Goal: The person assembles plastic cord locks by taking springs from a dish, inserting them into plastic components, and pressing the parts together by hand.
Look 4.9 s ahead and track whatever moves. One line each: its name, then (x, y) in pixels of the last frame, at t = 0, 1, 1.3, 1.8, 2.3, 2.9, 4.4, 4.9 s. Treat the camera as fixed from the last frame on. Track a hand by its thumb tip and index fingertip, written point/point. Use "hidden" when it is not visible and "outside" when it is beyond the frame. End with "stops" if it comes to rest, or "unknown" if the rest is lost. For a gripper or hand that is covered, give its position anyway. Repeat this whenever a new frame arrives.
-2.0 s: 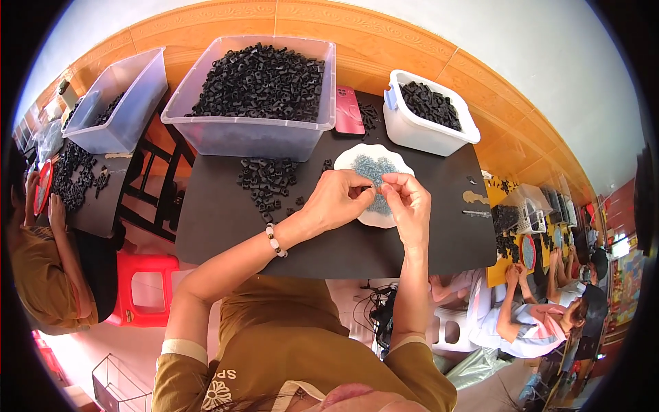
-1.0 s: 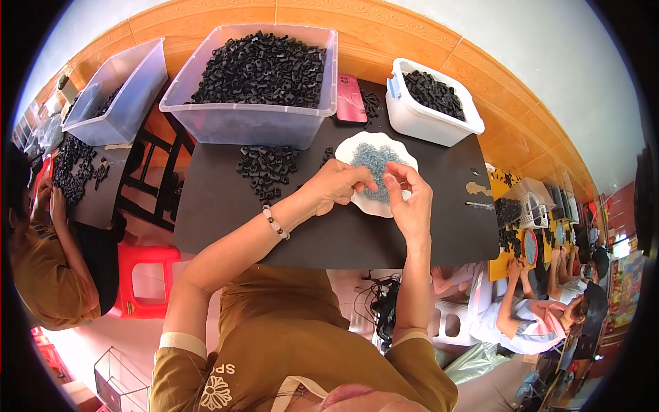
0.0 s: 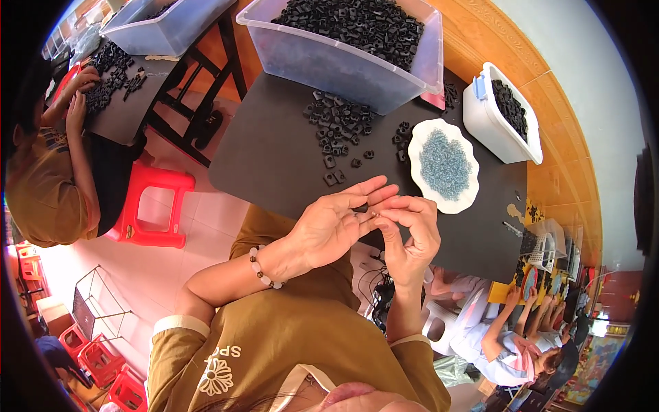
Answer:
black cord lock housing: (373, 206) (371, 202) (370, 209) (360, 214) (355, 221) (343, 228) (330, 214) (343, 227)
black cord lock plunger: (369, 154) (369, 154) (369, 154) (369, 154) (369, 154) (369, 154) (369, 194) (351, 227)
left hand: (364, 193)/(383, 181) (362, 195)/(384, 186) (369, 216)/(382, 195) (355, 218)/(367, 203) (348, 223)/(363, 214) (338, 225)/(356, 224) (325, 219)/(339, 206) (338, 232)/(346, 215)
right hand: (378, 215)/(386, 211) (378, 207)/(382, 205) (380, 208)/(385, 207) (379, 208)/(380, 209) (361, 215)/(368, 214) (345, 236)/(349, 215) (369, 193)/(373, 186) (353, 230)/(358, 224)

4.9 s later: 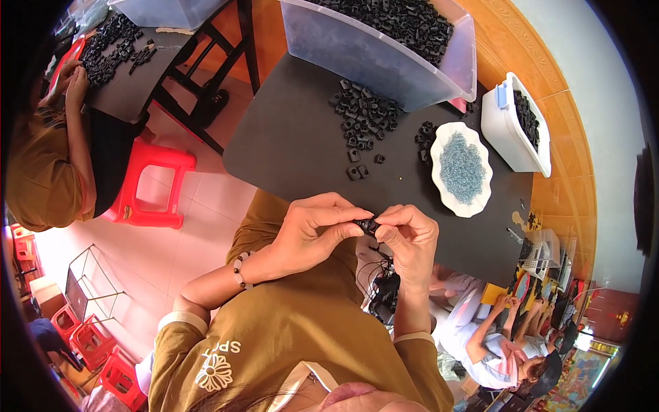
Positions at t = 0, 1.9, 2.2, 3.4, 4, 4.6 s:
black cord lock housing: (366, 225) (375, 237) (373, 237) hidden hidden hidden
black cord lock plunger: (374, 226) (380, 238) (378, 239) hidden hidden hidden
left hand: (359, 229)/(370, 213) (363, 240)/(380, 225) (364, 243)/(380, 230) (349, 220)/(357, 216) (354, 220)/(358, 216) (349, 188)/(355, 171)
right hand: (376, 229)/(380, 222) (403, 237)/(359, 228) (395, 233)/(358, 226) (487, 133)/(487, 125) (436, 166)/(440, 156) (436, 170)/(440, 161)

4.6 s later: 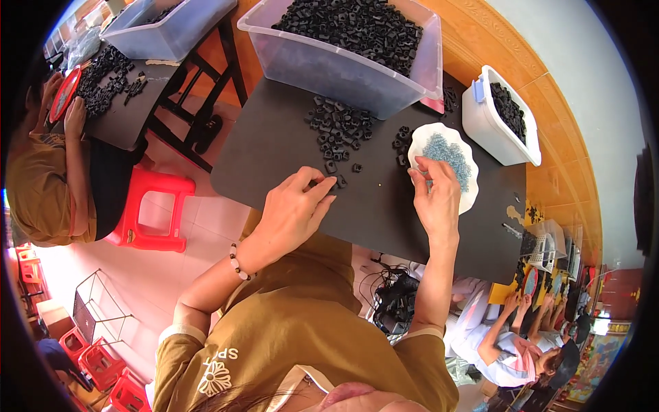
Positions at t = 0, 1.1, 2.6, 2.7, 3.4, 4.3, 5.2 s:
black cord lock housing: hidden (342, 222) (344, 225) (345, 225) (366, 219) (352, 211) (354, 218)
small metal spring: hidden hidden hidden hidden (402, 204) (357, 221) hidden
left hand: (329, 198)/(333, 182) (339, 212)/(350, 216) (337, 216)/(348, 216) (338, 216)/(348, 216) (359, 218)/(370, 209) (343, 204)/(356, 207) (342, 213)/(355, 215)
right hand: (416, 173)/(419, 163) (432, 186)/(434, 180) (441, 161)/(443, 162) (442, 160)/(445, 161) (416, 201)/(406, 204) (356, 224)/(363, 220) (352, 222)/(362, 220)

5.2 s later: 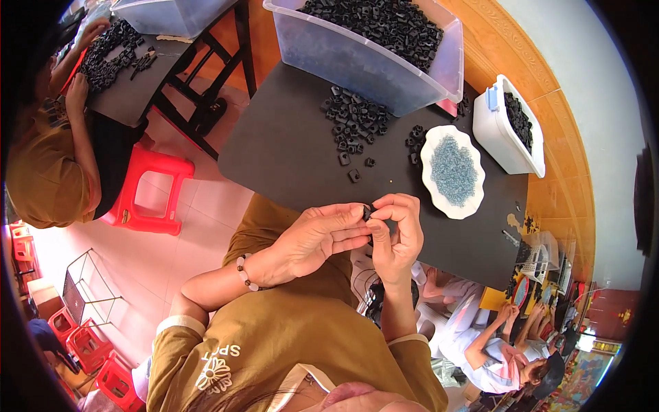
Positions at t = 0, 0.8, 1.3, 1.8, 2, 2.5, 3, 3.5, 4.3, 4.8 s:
black cord lock housing: (367, 212) (348, 233) (334, 209) (343, 207) (349, 210) (357, 223) (356, 229) (359, 225) (364, 219) hidden
black cord lock plunger: (370, 162) (370, 162) (370, 180) (370, 201) (370, 211) (366, 224) (362, 227) (366, 224) (373, 218) hidden
left hand: (354, 207)/(366, 210) (341, 235)/(349, 226) (327, 209)/(341, 206) (337, 209)/(350, 203) (343, 216)/(355, 203) (349, 227)/(361, 212) (342, 228)/(359, 216) (332, 227)/(361, 217) (361, 229)/(370, 208) (344, 211)/(352, 202)
right hand: (364, 217)/(374, 216) (344, 237)/(350, 220) (377, 164)/(373, 152) (387, 179)/(388, 172) (375, 209)/(375, 201) (370, 227)/(370, 223) (365, 227)/(366, 230) (358, 226)/(363, 229) (386, 213)/(373, 214) (520, 130)/(519, 126)

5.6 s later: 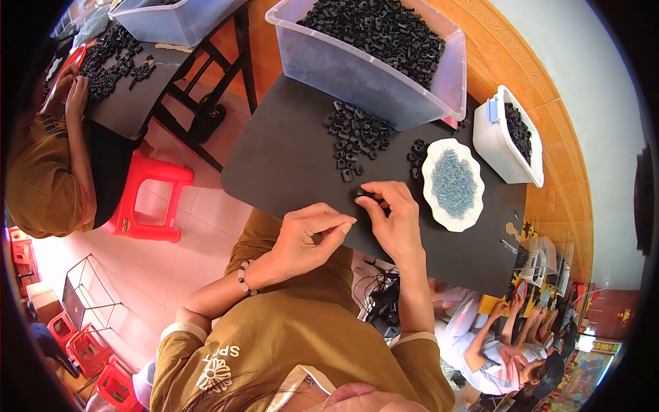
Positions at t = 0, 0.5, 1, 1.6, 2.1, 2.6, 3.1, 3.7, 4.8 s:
black cord lock housing: (359, 193) (362, 223) (354, 243) (358, 237) (353, 227) (350, 226) (372, 234) (359, 234) (339, 227)
small metal spring: hidden hidden hidden hidden hidden (458, 184) (411, 224) hidden hidden
left hand: (343, 227)/(353, 220) (351, 232)/(356, 216) (351, 250)/(357, 234) (350, 241)/(361, 226) (347, 235)/(355, 218) (345, 234)/(351, 217) (366, 241)/(376, 225) (352, 238)/(365, 223) (338, 233)/(345, 217)
right hand: (362, 200)/(367, 188) (368, 228)/(365, 213) (357, 246)/(367, 238) (364, 238)/(366, 230) (458, 183)/(458, 177) (460, 186)/(463, 185) (418, 231)/(420, 226) (363, 236)/(369, 223) (378, 185)/(378, 173)

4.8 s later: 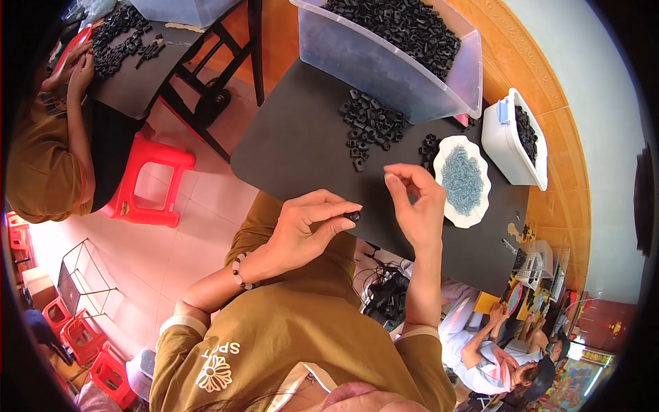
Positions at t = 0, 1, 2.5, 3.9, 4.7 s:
black cord lock housing: (352, 216) (367, 236) (378, 240) hidden hidden
black cord lock housing: (358, 165) (358, 165) (358, 165) (358, 165) (365, 212)
left hand: (350, 223)/(358, 208) (353, 236)/(373, 226) (370, 247)/(384, 231) (356, 230)/(358, 227) (366, 225)/(374, 203)
right hand: (391, 177)/(391, 165) (375, 240)/(378, 235) (397, 236)/(364, 229) (362, 172)/(378, 164) (371, 219)/(365, 211)

